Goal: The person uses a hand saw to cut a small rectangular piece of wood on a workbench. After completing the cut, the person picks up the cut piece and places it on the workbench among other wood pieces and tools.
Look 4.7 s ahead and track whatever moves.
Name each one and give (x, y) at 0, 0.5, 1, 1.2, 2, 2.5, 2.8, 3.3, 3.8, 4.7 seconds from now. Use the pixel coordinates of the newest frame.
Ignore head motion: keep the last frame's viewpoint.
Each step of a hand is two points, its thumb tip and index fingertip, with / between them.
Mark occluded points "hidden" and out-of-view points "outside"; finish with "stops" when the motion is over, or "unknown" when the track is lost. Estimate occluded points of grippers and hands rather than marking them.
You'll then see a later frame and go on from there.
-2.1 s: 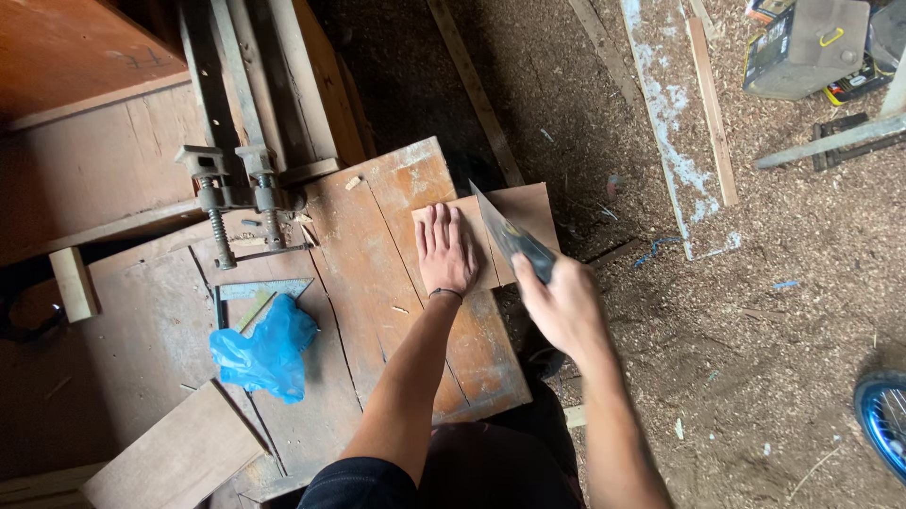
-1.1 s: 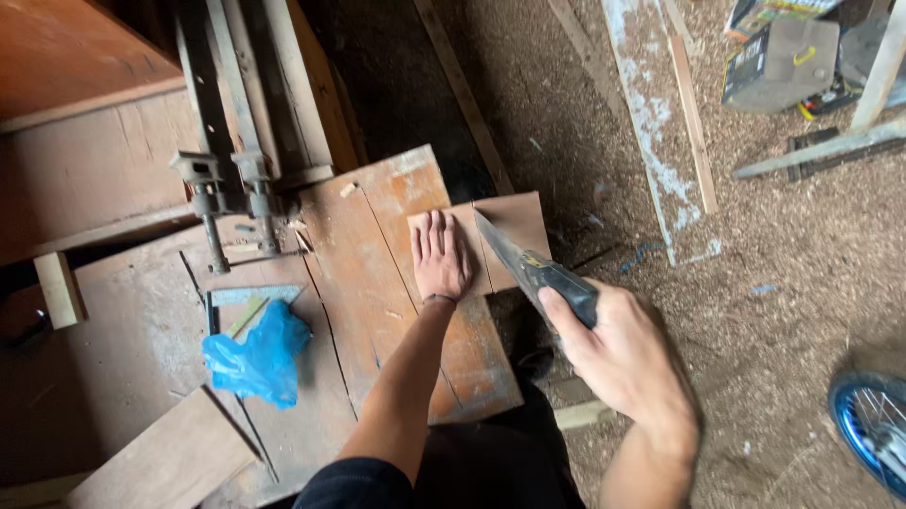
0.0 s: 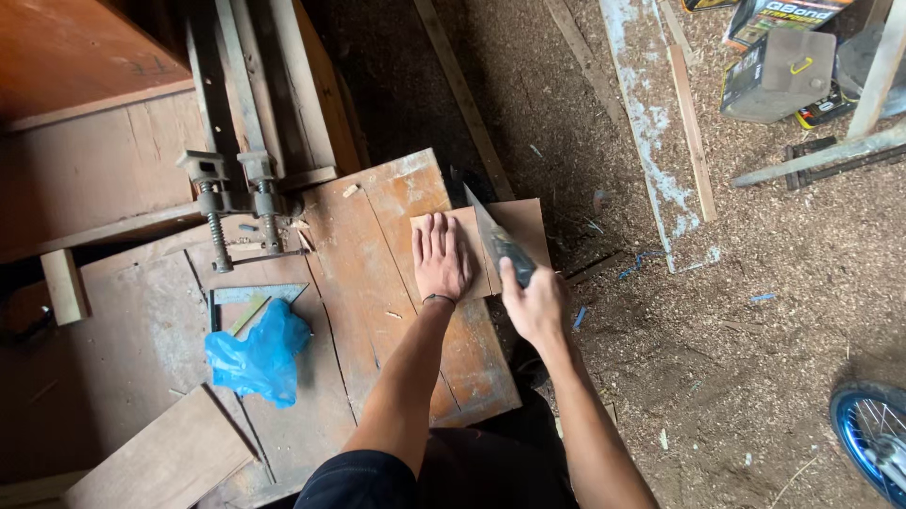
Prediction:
hand saw with dark handle: (497, 238) (499, 243) (497, 242) (518, 273) (514, 263) (524, 279) (491, 234) (490, 226) (494, 254) (479, 260)
left hand: (462, 245)/(449, 217) (464, 240)/(451, 210) (462, 240)/(449, 210) (462, 239)/(448, 209) (461, 238)/(447, 210) (459, 241)/(449, 212) (462, 242)/(450, 213) (468, 245)/(456, 214) (461, 241)/(450, 210) (448, 241)/(427, 213)
right hand: (506, 257)/(512, 283) (503, 265)/(516, 307) (508, 282)/(520, 316) (545, 324)/(553, 350) (531, 304)/(542, 340) (538, 316)/(545, 353) (497, 272)/(505, 300) (494, 265)/(499, 287) (502, 333)/(503, 344) (492, 333)/(497, 347)

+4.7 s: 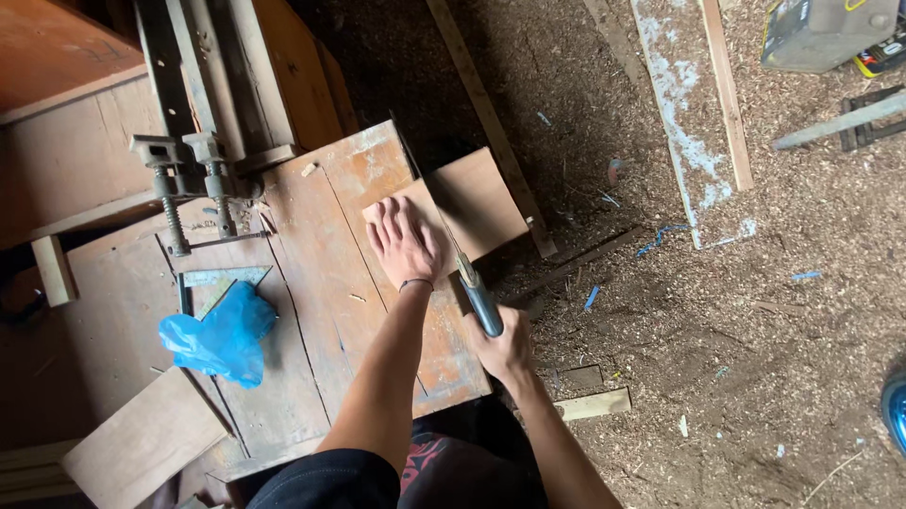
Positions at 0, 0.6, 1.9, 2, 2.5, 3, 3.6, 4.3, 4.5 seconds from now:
hand saw with dark handle: (453, 243) (490, 307) (503, 313) (500, 315) (462, 256) (474, 289) (454, 240) (454, 247) (473, 286)
left hand: (423, 225)/(400, 198) (419, 216)/(399, 187) (416, 208)/(404, 181) (415, 207)/(403, 180) (414, 209)/(400, 182) (415, 206)/(399, 178) (417, 210)/(401, 181) (413, 205)/(397, 177) (414, 206)/(396, 176)
right hand: (470, 317)/(476, 330) (517, 394)/(517, 406) (541, 398)/(546, 422) (533, 401)/(537, 424) (480, 326)/(482, 343) (498, 367)/(499, 393) (474, 304)/(479, 325) (473, 326)/(473, 339) (493, 371)/(489, 384)

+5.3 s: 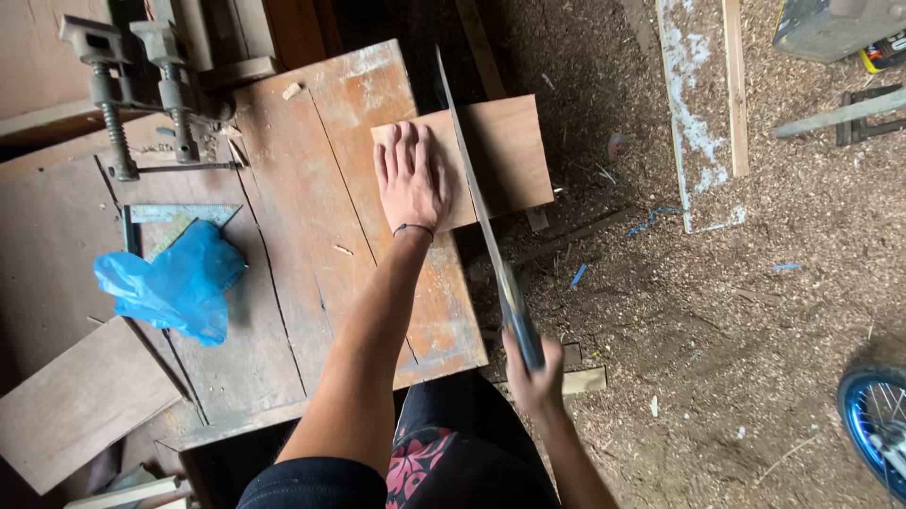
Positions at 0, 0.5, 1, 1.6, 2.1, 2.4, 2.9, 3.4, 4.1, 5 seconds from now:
hand saw with dark handle: (490, 240) (494, 261) (495, 252) (496, 242) (501, 241) (488, 232) (498, 225) (497, 265) (513, 261) (509, 261)
small rectangular plywood board: (463, 165) (463, 163) (482, 185) (475, 183) (482, 183) (475, 175) (478, 183) (475, 177) (454, 142) (462, 143)
left hand: (438, 161)/(422, 127) (439, 158)/(422, 123) (454, 171)/(450, 132) (451, 168)/(439, 135) (453, 165)/(443, 135) (448, 164)/(428, 133) (451, 169)/(436, 138) (445, 164)/(431, 135) (426, 143)/(398, 123) (431, 135)/(415, 103)
right hand: (509, 335)/(506, 349) (507, 351)/(508, 374) (501, 337)/(495, 345) (506, 334)/(505, 346) (511, 336)/(507, 340) (491, 320)/(486, 332) (502, 294)/(496, 314) (500, 348)/(500, 361) (539, 345)/(542, 365) (535, 362)/(538, 380)

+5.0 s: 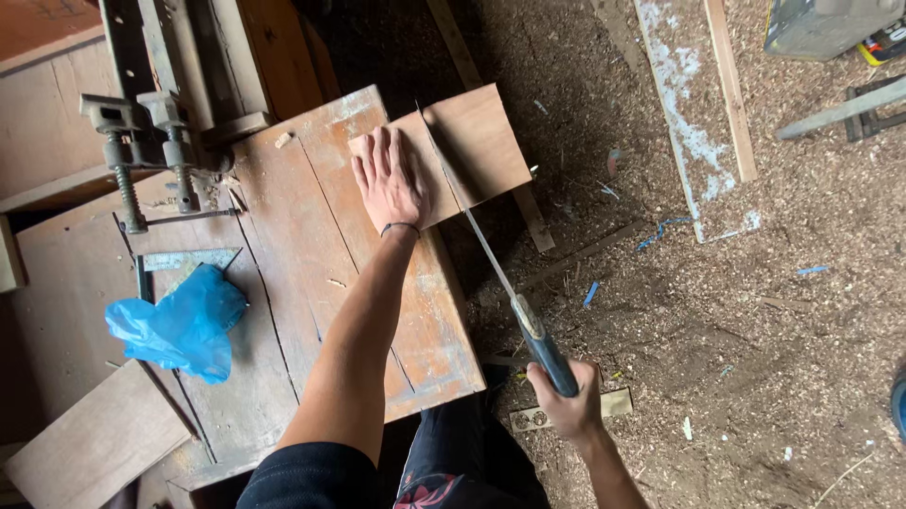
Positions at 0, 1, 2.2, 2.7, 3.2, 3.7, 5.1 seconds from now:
hand saw with dark handle: (498, 269) (508, 275) (504, 270) (500, 277) (461, 190) (462, 192) (473, 233)
small rectangular plywood board: (440, 160) (439, 159) (444, 155) (444, 160) (444, 166) (449, 169) (452, 181)
left hand: (409, 155)/(391, 126) (411, 156)/(391, 125) (419, 157)/(396, 132) (416, 158)/(400, 130) (418, 164)/(401, 135) (421, 169)/(405, 139) (427, 178)/(409, 144)
right hand: (534, 366)/(538, 385) (546, 359)/(543, 376) (538, 369)/(541, 395) (536, 375)/(537, 398) (481, 269)/(482, 287) (479, 283)/(482, 298) (482, 325)/(487, 343)

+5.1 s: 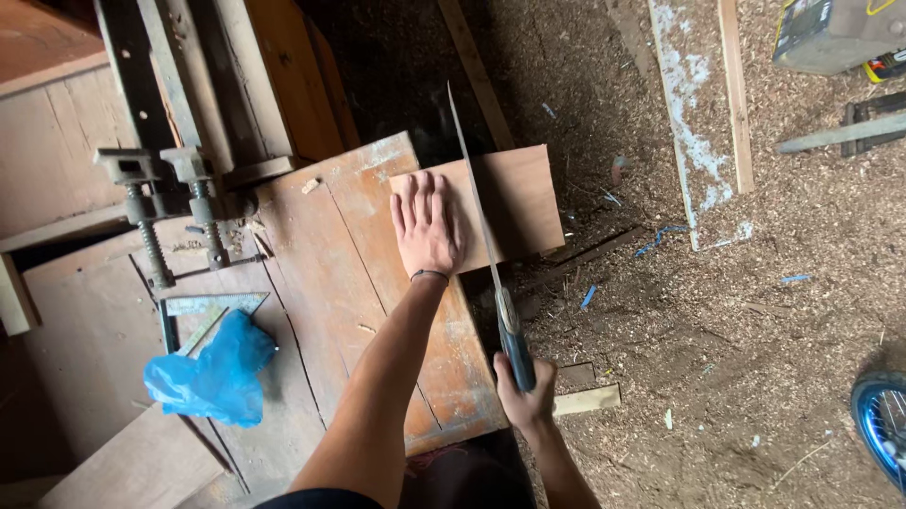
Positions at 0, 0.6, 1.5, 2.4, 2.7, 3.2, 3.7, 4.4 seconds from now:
hand saw with dark handle: (493, 263) (490, 245) (514, 348) (484, 242) (481, 239) (474, 238) (467, 241) (442, 245)
small rectangular plywood board: (477, 212) (476, 214) (481, 214) (462, 189) (461, 185) (453, 184) (448, 187) (412, 194)
left hand: (452, 208)/(436, 174) (452, 207)/(437, 174) (455, 205)/(446, 172) (432, 189)/(409, 163) (432, 188)/(412, 160) (422, 191)/(403, 163) (419, 196)/(398, 165) (391, 208)/(377, 176)
right hand: (499, 357)/(502, 375) (503, 342)/(509, 360) (525, 447)/(538, 466) (502, 333)/(509, 351) (499, 334)/(510, 354) (496, 336)/(507, 351) (496, 339)/(505, 352) (472, 336)/(490, 351)

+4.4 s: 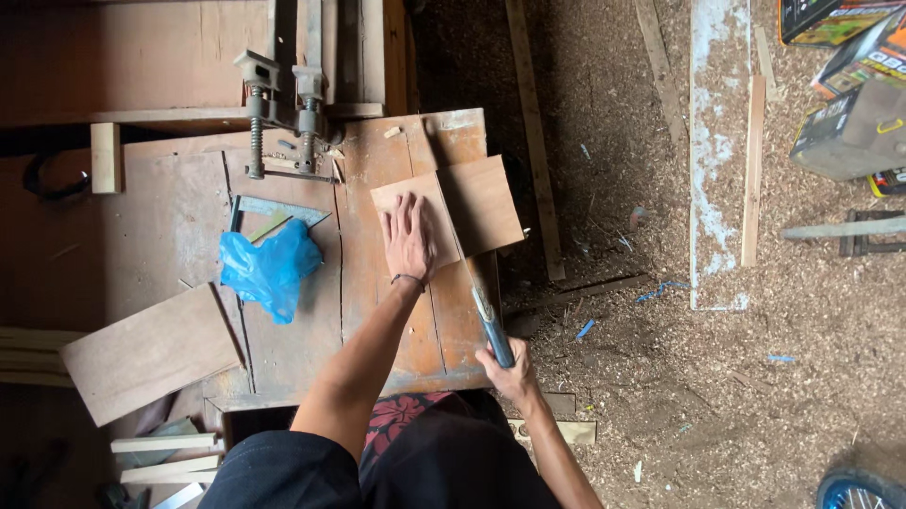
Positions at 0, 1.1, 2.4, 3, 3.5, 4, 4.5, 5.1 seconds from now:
hand saw with dark handle: (466, 264) (480, 319) (481, 309) (469, 254) (486, 304) (482, 320) (485, 326) (472, 351)
small rectangular plywood board: (447, 216) (441, 209) (449, 207) (451, 203) (443, 198) (463, 210) (462, 213) (442, 203)
left hand: (427, 226)/(420, 197) (421, 212)/(408, 184) (432, 208)/(422, 178) (433, 206)/(422, 175) (427, 202)/(411, 171) (448, 212)/(443, 175) (444, 216)/(437, 177) (425, 209)/(414, 175)
right hand: (482, 351)/(497, 366) (485, 414)/(497, 437) (485, 412)/(492, 431) (478, 363)/(486, 381) (491, 395)/(497, 418) (480, 423)/(486, 446) (484, 434)/(488, 454) (474, 444)/(481, 465)

